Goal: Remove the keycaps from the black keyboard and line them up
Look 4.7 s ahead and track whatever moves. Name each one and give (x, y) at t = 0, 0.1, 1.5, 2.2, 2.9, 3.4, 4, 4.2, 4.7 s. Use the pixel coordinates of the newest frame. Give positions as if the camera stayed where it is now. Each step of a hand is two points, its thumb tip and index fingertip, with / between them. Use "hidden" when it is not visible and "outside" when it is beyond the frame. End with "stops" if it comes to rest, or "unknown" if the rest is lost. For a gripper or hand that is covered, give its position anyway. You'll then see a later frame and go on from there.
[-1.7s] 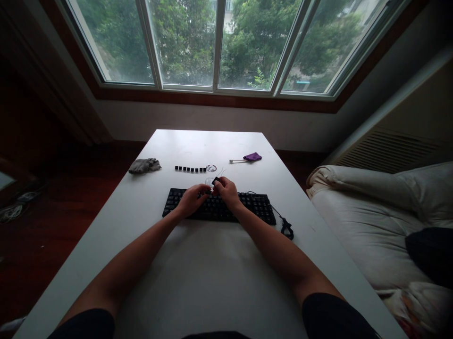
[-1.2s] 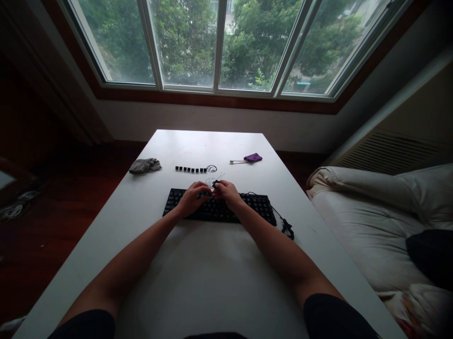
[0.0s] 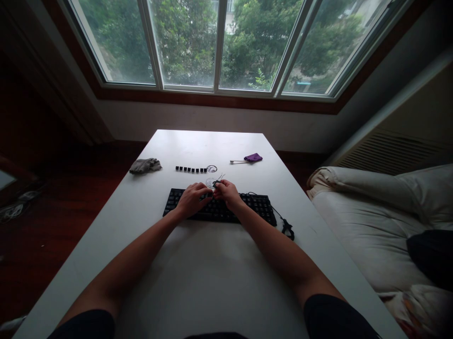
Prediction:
left hand: (210, 199)/(214, 193) (210, 198)/(214, 193) (209, 192)/(204, 185) (208, 187)/(207, 185) (205, 186)/(206, 180) (205, 186)/(206, 184) (203, 185)/(205, 181) (202, 185)/(206, 181) (205, 187)/(203, 186)

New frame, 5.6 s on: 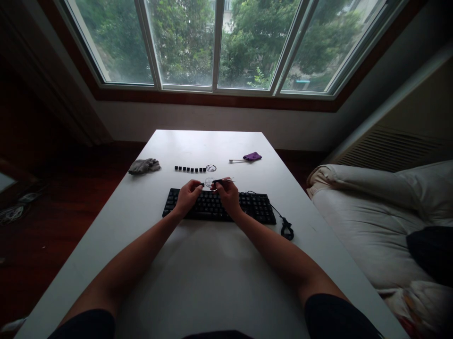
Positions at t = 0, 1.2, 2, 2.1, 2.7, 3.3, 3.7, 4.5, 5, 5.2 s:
wire keycap puller with black handle: (218, 182) (226, 177) (234, 178) stops
black keycap: (202, 186) (195, 182) (210, 168) stops
left hand: (202, 186)/(202, 185) (198, 185)/(198, 181) (212, 169)/(212, 168) (214, 169)/(213, 168) (213, 169)/(212, 168) (209, 165)/(211, 166) (213, 170)/(213, 169) (214, 171)/(215, 169) (215, 183)/(216, 179) (215, 218)/(221, 194)
right hand: (217, 182)/(219, 183) (225, 177)/(227, 179) (234, 179)/(235, 181) stops

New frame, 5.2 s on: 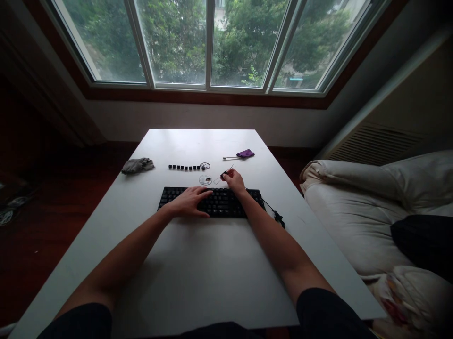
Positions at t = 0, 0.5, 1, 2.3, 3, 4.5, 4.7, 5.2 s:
wire keycap puller with black handle: (224, 175) (221, 172) (217, 170) (214, 174) stops
left hand: (207, 213)/(213, 191) (203, 213)/(209, 186) (205, 206)/(208, 182) (209, 204)/(211, 184) (200, 183)/(202, 180) (201, 188)/(205, 185) (202, 187)/(204, 183) (197, 182)/(198, 176)
right hand: (224, 175)/(226, 175) (221, 172)/(224, 172) (216, 168)/(217, 168) (215, 174)/(214, 174) (206, 176)/(208, 176) (206, 176)/(209, 177) (206, 177)/(209, 178) (209, 178)/(210, 177)

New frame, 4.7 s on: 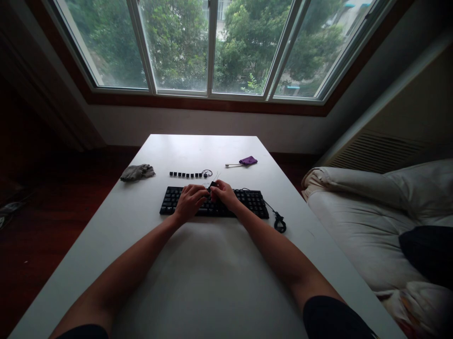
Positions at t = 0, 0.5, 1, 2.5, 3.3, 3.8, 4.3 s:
wire keycap puller with black handle: (212, 186) (215, 184) (213, 187) (214, 169) (211, 171) (210, 172) (213, 165)
black keycap: hidden hidden (208, 190) (210, 173) stops
left hand: (206, 198)/(209, 194) (201, 193)/(202, 186) (202, 195)/(203, 191) (212, 213)/(214, 199) stops
right hand: (211, 187)/(213, 188) (214, 188)/(215, 187) (206, 192)/(207, 192) (210, 171)/(212, 172) (209, 175)/(210, 173) (209, 174)/(209, 173) (210, 166)/(209, 167)

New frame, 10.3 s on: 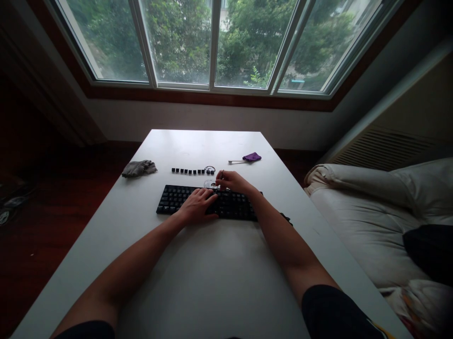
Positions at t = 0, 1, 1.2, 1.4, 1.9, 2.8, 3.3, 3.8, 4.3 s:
wire keycap puller with black handle: (222, 177) (222, 180) (222, 180) (220, 180) (221, 179) (225, 168) (218, 177) stops
black keycap: hidden hidden hidden hidden (218, 190) (215, 178) (211, 187) stops
left hand: (218, 215)/(219, 196) (218, 215)/(220, 196) (218, 215)/(220, 196) (218, 215)/(220, 196) (218, 215)/(220, 196) (215, 217)/(219, 197) (211, 192)/(209, 187) (210, 191)/(210, 188) (208, 188)/(211, 189)
right hand: (215, 182)/(217, 182) (217, 183)/(218, 184) (216, 184)/(217, 185) (215, 182)/(216, 184) (216, 181)/(218, 183) (221, 168)/(221, 172) (216, 172)/(217, 176) stops

